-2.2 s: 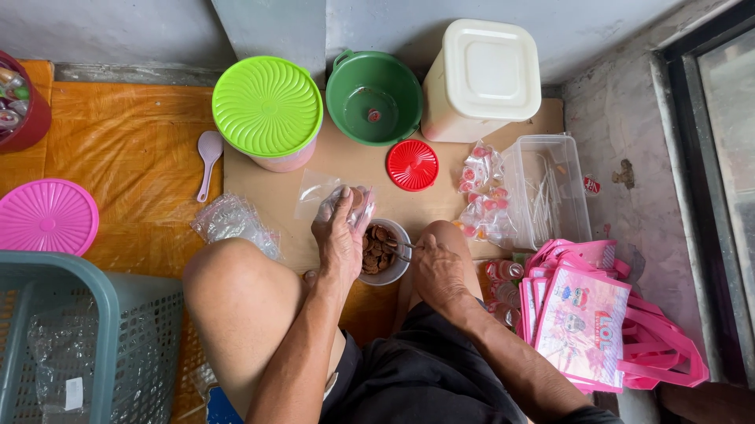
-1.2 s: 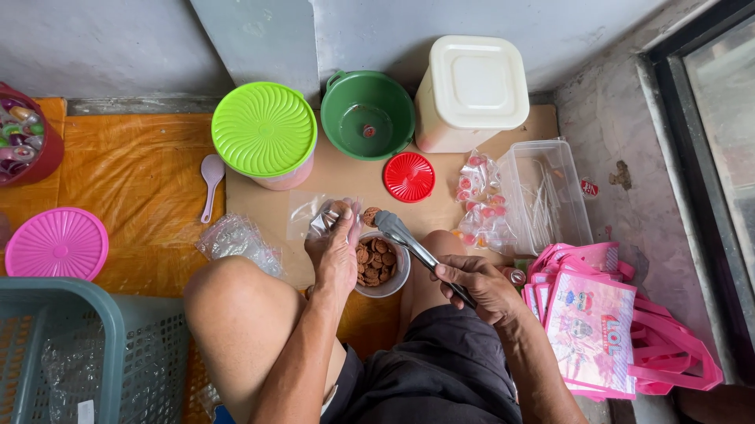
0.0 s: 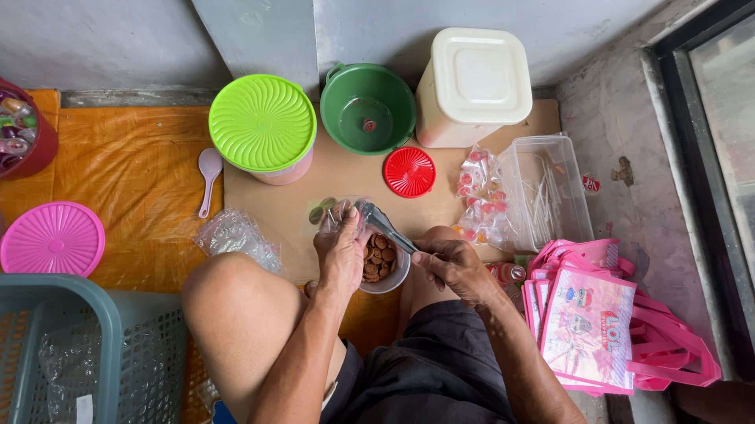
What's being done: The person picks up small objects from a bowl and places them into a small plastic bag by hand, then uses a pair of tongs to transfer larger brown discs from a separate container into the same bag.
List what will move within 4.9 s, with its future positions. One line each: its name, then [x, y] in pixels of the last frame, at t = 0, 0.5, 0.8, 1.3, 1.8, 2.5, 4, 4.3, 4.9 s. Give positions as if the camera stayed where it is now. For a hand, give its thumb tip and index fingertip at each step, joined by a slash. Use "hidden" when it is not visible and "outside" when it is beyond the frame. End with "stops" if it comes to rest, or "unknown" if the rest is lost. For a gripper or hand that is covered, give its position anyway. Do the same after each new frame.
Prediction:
metal tongs: [398, 237] [393, 265] [381, 264] [382, 262] [380, 258] [377, 256] [393, 258] [414, 244] [401, 246]
round brown cookie: hidden hidden hidden hidden hidden hidden hidden [380, 218] [361, 216]
left hand: [358, 206]/[347, 201] [347, 201]/[337, 196] [345, 200]/[341, 195] [345, 200]/[339, 198] [344, 199]/[338, 196] [344, 199]/[338, 197] [344, 199]/[338, 196] [343, 201]/[337, 197] [356, 206]/[352, 200]
right hand: [414, 257]/[415, 241] [411, 281]/[409, 270] [404, 277]/[401, 266] [400, 275]/[400, 266] [403, 277]/[399, 261] [398, 275]/[394, 260] [406, 279]/[412, 266] [425, 267]/[427, 255] [417, 270]/[417, 256]

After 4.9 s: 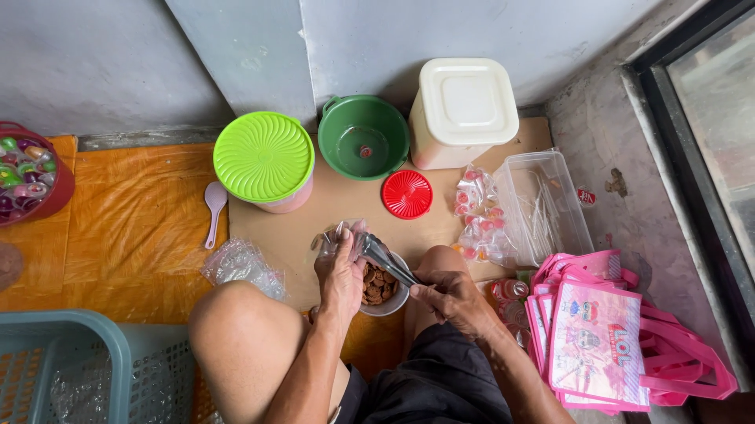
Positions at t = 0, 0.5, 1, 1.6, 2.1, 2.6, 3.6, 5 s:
metal tongs: [395, 266] [401, 264] [398, 263] [397, 263] [400, 282] [402, 309] stops
small clear plastic bag for cookies: [336, 238] [333, 237] [331, 237] [330, 235] [325, 235] [345, 233] [364, 229] [424, 244]
left hand: [352, 230]/[349, 224] [346, 228]/[345, 221] [348, 229]/[342, 222] [351, 227]/[340, 220] [348, 228]/[346, 223] [365, 227]/[362, 220] [372, 233]/[371, 221] [421, 271]/[413, 246]
right hand: [413, 289]/[414, 276] [411, 287]/[411, 261] [407, 286]/[410, 262] [408, 287]/[411, 256] [409, 296]/[419, 276] [381, 263]/[393, 239] [392, 247]/[394, 251] [438, 238]/[435, 238]

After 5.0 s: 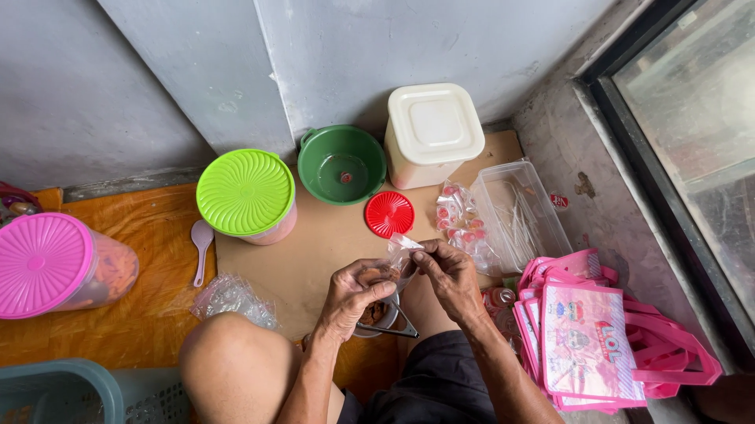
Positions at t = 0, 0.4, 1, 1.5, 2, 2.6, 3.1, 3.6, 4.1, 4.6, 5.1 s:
small clear plastic bag for cookies: [399, 260] [407, 270] [414, 281] [408, 285] [409, 286] [403, 288] stops
left hand: [399, 286]/[390, 263] [401, 279]/[392, 255] [422, 266]/[428, 273] [404, 266]/[407, 270] [415, 270]/[417, 275] [407, 277]/[386, 255] [399, 275]/[381, 262] [394, 276]/[380, 269] [403, 288]/[391, 271] [392, 274]/[381, 270] [393, 278]/[381, 271]
right hand: [411, 253]/[409, 253] [421, 265]/[422, 260] [424, 268]/[426, 253] [421, 270]/[427, 259] [415, 274]/[426, 259] [409, 277]/[413, 266] [415, 273]/[427, 269] [422, 278]/[430, 264] [417, 283]/[421, 279] [423, 282]/[433, 282] [419, 283]/[425, 288]

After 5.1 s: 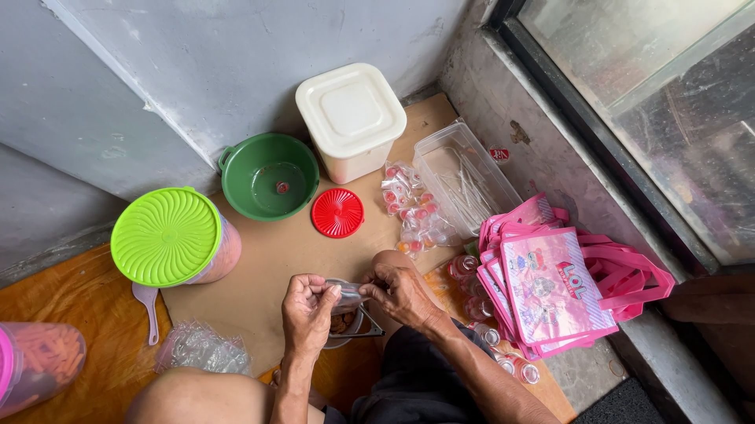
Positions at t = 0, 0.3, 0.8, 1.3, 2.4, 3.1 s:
small clear plastic bag for cookies: [343, 294] [351, 295] [352, 297] [360, 295] [413, 194] [393, 190]
clear packet of jelly cups: [421, 239] [421, 239] [421, 238] [409, 227] stops
left hand: [336, 288]/[323, 284] [346, 293]/[338, 288] [337, 287]/[328, 285] [349, 287]/[339, 284] [321, 279]/[313, 274] [223, 296]/[222, 289]
right hand: [361, 287]/[370, 290] [354, 304]/[352, 294] [411, 249]/[412, 239] [378, 243]/[380, 248] [430, 200]/[437, 198] [372, 288]/[374, 272]

